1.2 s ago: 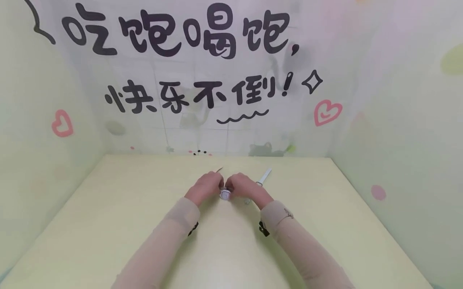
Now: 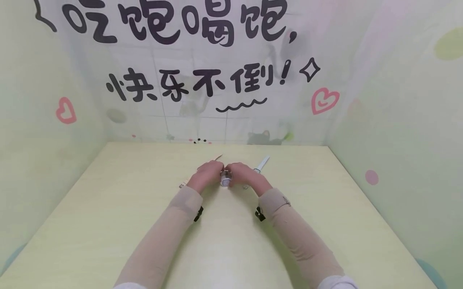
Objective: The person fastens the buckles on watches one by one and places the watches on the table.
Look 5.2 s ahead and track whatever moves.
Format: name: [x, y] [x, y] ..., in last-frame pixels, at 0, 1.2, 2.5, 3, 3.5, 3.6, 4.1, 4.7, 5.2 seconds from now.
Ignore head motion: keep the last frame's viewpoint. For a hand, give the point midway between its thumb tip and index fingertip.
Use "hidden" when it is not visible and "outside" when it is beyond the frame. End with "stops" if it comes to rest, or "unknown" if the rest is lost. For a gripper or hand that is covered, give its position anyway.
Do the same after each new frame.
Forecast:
pale blue watch: [258, 170] [257, 169] [255, 171] [258, 167] [259, 162] [259, 160] [251, 157] [246, 156] [241, 160]
left hand: [215, 175] [246, 183] [245, 188] [247, 186] [253, 181] [254, 178] [248, 164] [231, 149] [219, 143]
right hand: [221, 178] [250, 159] [254, 153] [258, 146] [260, 139] [259, 138] [253, 135] [249, 134] [244, 140]

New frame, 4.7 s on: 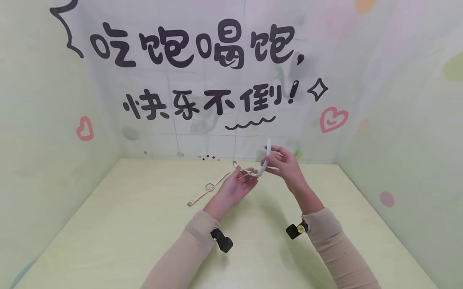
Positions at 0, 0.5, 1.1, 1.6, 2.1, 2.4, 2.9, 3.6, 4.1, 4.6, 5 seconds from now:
pale blue watch: [255, 174] [250, 178] [244, 181] [241, 183] [240, 183] [239, 184] [239, 184] [236, 186] [237, 187] [238, 186] [238, 182]
left hand: [240, 167] [228, 161] [221, 159] [222, 160] [224, 163] [225, 167] [228, 166] [232, 169] [234, 172] [236, 176] [235, 175]
right hand: [259, 152] [254, 158] [246, 164] [239, 167] [234, 170] [232, 170] [235, 168] [231, 168] [234, 170] [238, 165] [237, 171]

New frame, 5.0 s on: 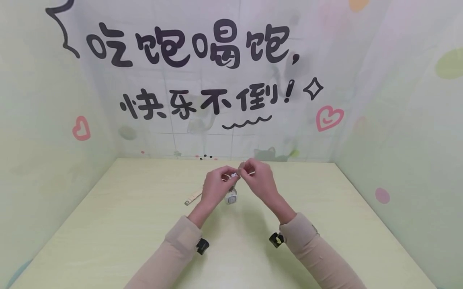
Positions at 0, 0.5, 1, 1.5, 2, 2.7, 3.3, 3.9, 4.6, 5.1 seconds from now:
right hand: [233, 169] [236, 167] [235, 167] [232, 169] [230, 171] [238, 160] [236, 165] [234, 168] stops

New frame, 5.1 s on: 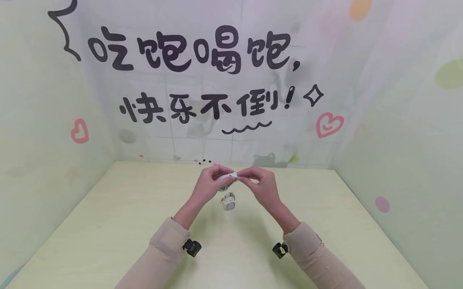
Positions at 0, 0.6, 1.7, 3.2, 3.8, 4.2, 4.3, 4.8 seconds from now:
pale blue watch: [227, 181] [232, 179] [230, 184] [234, 177] [234, 183] stops

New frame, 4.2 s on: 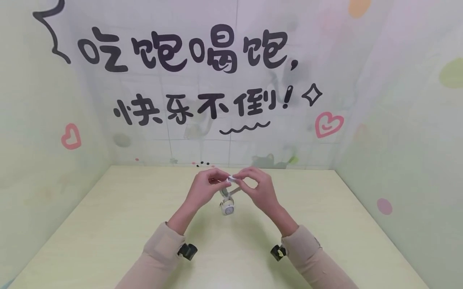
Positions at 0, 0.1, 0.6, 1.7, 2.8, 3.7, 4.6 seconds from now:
pale blue watch: [230, 188] [230, 188] [227, 185] [228, 183] [237, 175] [238, 182] [241, 194]
left hand: [224, 180] [224, 180] [220, 179] [221, 174] [224, 173] [228, 180] [231, 195]
right hand: [228, 179] [228, 179] [225, 177] [227, 175] [234, 173] [236, 178] [237, 191]

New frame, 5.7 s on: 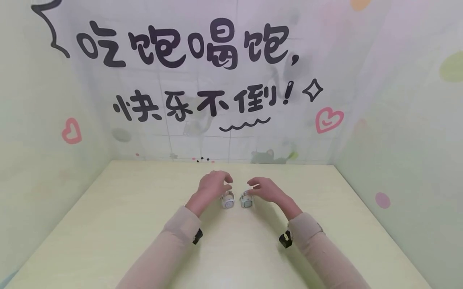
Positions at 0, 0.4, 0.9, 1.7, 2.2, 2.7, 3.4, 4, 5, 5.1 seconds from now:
pale pink watch: [204, 187] [204, 187] [203, 190] [203, 189] [203, 186] [209, 181] [215, 181] [216, 187] [223, 189] [223, 190]
left hand: [225, 185] [204, 184] [194, 193] [192, 198] [192, 192] [196, 190] [202, 171] [198, 162] [215, 168] [216, 169]
right hand: [240, 188] [228, 183] [213, 181] [212, 177] [212, 170] [217, 162] [220, 163] [226, 165] [224, 173] [224, 173]

